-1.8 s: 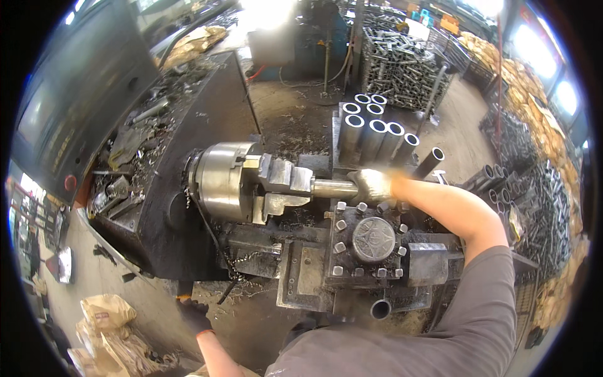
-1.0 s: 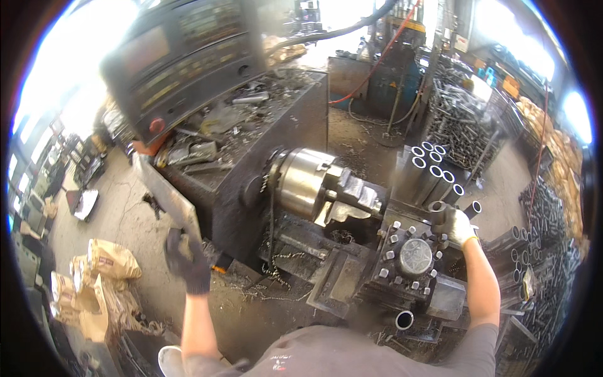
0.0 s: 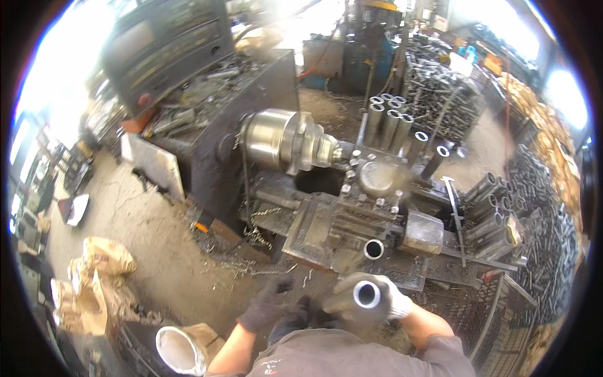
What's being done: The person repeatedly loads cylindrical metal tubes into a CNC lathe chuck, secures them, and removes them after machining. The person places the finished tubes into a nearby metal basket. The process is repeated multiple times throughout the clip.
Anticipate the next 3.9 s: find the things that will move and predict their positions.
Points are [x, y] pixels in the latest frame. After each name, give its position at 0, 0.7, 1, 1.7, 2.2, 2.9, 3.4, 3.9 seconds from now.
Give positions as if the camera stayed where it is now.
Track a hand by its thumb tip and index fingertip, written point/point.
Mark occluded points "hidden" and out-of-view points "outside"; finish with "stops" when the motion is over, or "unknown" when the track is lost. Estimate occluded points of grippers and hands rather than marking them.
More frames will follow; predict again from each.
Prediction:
steel tube: [354, 297] [208, 375] outside hidden hidden hidden hidden hidden
left hand: [297, 300]/[291, 279] outside outside outside outside outside outside outside
right hand: [343, 311]/[339, 291] outside/[206, 376] outside unknown

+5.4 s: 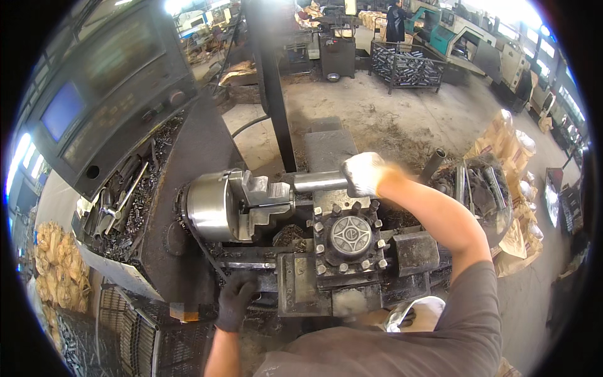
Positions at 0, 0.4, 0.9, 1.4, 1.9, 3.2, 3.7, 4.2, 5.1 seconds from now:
steel tube: [322, 181] [322, 198] [325, 197] [293, 193] [282, 209] hidden hidden hidden hidden
left hand: [249, 284]/[250, 279] [196, 323]/[193, 321] [183, 323]/[189, 317] [184, 321]/[190, 317] [173, 222]/[155, 204] outside outside outside outside
right hand: [356, 191]/[356, 183] [351, 205]/[327, 186] [351, 205]/[336, 189] [299, 199]/[287, 177] [365, 283]/[350, 275] [259, 361]/[256, 358] outside unknown

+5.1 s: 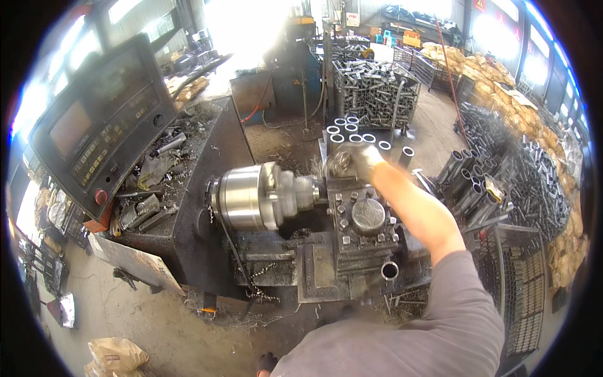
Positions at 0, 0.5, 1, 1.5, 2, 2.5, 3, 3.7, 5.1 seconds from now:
steel tube: [317, 192] [317, 185] [329, 195] [367, 180] [358, 180] [358, 180] hidden hidden hidden
steel tube: [385, 277] [385, 277] [385, 277] [385, 277] [381, 282] [405, 269] [384, 172] [372, 177] [322, 194]
left hand: [277, 357]/[274, 356] [281, 352]/[278, 351] [275, 351]/[277, 350] [243, 276]/[231, 267] [240, 250]/[220, 234] [241, 252]/[220, 238] [265, 245]/[253, 234] [279, 206]/[284, 207] [292, 211]/[288, 204]
right hand: [342, 161]/[335, 148] [318, 203]/[320, 198] [350, 203]/[350, 199] [385, 190]/[384, 178] [377, 295]/[382, 272] [393, 267]/[399, 240] [396, 190]/[400, 170] [385, 192]/[384, 172] [333, 207]/[335, 196]

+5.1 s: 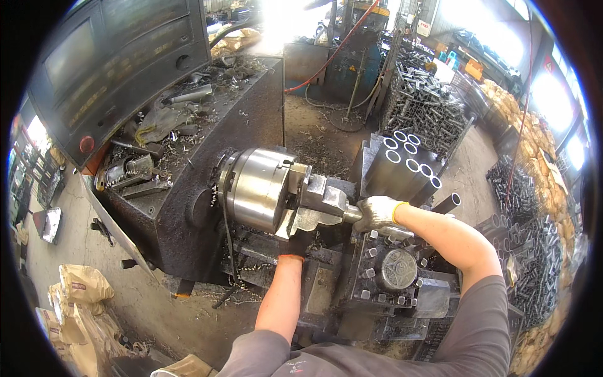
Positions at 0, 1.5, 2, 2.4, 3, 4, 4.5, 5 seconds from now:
steel tube: hidden [391, 220] [497, 264] [402, 361] outside hidden hidden hidden
left hand: [309, 214]/[307, 204] [165, 290]/[170, 293] [132, 135]/[117, 108] [185, 245]/[170, 227] outside unknown
right hand: [357, 230]/[362, 216] [392, 230]/[392, 226] [474, 257]/[490, 242] [379, 355]/[393, 340] outside unknown

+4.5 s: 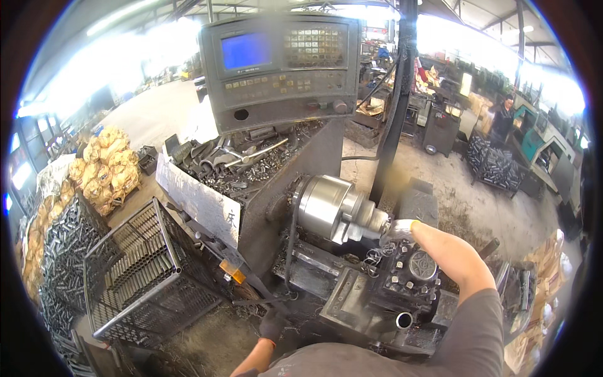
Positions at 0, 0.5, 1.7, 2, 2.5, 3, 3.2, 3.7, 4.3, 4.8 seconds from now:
steel tube: [397, 325] [397, 325] [397, 325] [397, 325] [397, 325] [397, 325] [397, 325] [410, 219] [377, 217] [387, 226]
steel tube: [388, 226] [388, 226] [388, 226] [392, 224] [428, 236] outside hidden hidden hidden hidden
tangle of metal shavings: [379, 254] [387, 225] hidden hidden hidden hidden hidden hidden hidden hidden
left hand: [279, 313]/[279, 310] [258, 332]/[257, 330] [332, 283]/[333, 270] [384, 235]/[391, 219] [384, 236]/[388, 219] [375, 190]/[368, 178] [375, 193]/[367, 186] [292, 276]/[296, 271] [226, 284]/[227, 284] [273, 218]/[269, 201]
right hand: [382, 241]/[381, 238] [409, 224]/[404, 218] [414, 224]/[409, 220] [383, 243]/[387, 234] [421, 251]/[423, 250] outside [407, 346]/[419, 337] [432, 237]/[432, 232] [379, 231]/[372, 219] [454, 286]/[453, 275]

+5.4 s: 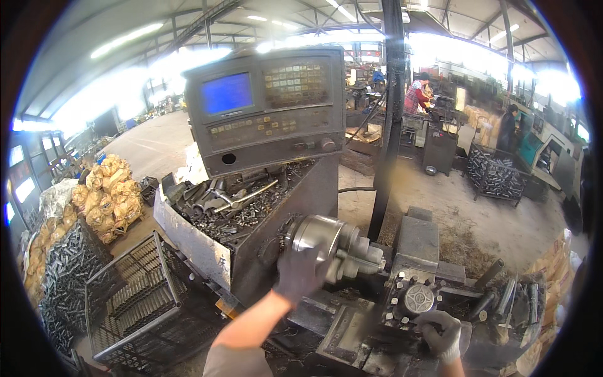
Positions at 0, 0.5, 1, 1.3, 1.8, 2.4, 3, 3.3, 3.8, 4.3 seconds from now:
pair of steel tubes: hidden hidden hidden hidden hidden hidden [172, 283] [188, 286] [176, 287] [110, 371]
left hand: [323, 258]/[319, 241] outside outside outside unknown
right hand: [426, 326]/[421, 320] [266, 361]/[257, 353] outside [238, 363]/[239, 363] outside outside [174, 298]/[177, 299] [194, 287]/[196, 290] [181, 286]/[184, 285] [117, 369]/[113, 374]

